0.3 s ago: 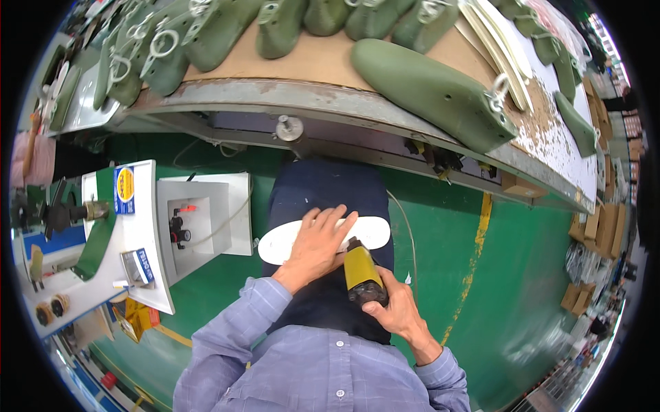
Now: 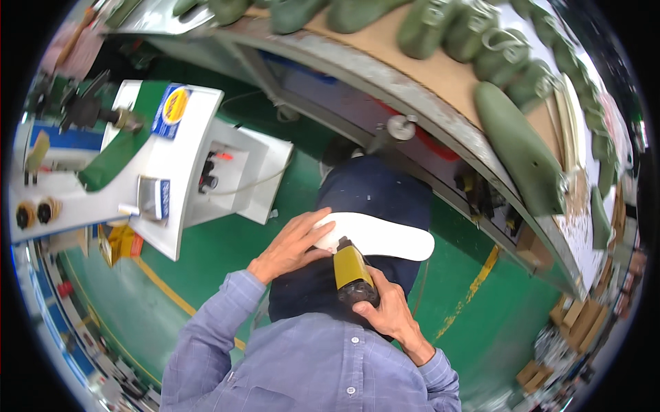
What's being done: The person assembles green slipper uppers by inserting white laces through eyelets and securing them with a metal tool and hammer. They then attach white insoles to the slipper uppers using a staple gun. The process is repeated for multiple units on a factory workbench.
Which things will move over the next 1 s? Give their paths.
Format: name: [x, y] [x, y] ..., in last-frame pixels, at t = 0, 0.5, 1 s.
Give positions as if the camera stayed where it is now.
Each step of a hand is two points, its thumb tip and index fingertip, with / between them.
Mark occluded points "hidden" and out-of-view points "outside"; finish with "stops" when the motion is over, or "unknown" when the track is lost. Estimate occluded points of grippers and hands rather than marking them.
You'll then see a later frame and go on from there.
shoe last with white insole: [373, 236] [368, 230] [388, 228]
yellow and black staple gun: [352, 273] [356, 270] [385, 274]
left hand: [324, 255]/[334, 223] [329, 255]/[327, 218] [409, 249]/[433, 186]
right hand: [347, 307]/[363, 266] [353, 304]/[365, 265] [380, 285]/[406, 256]

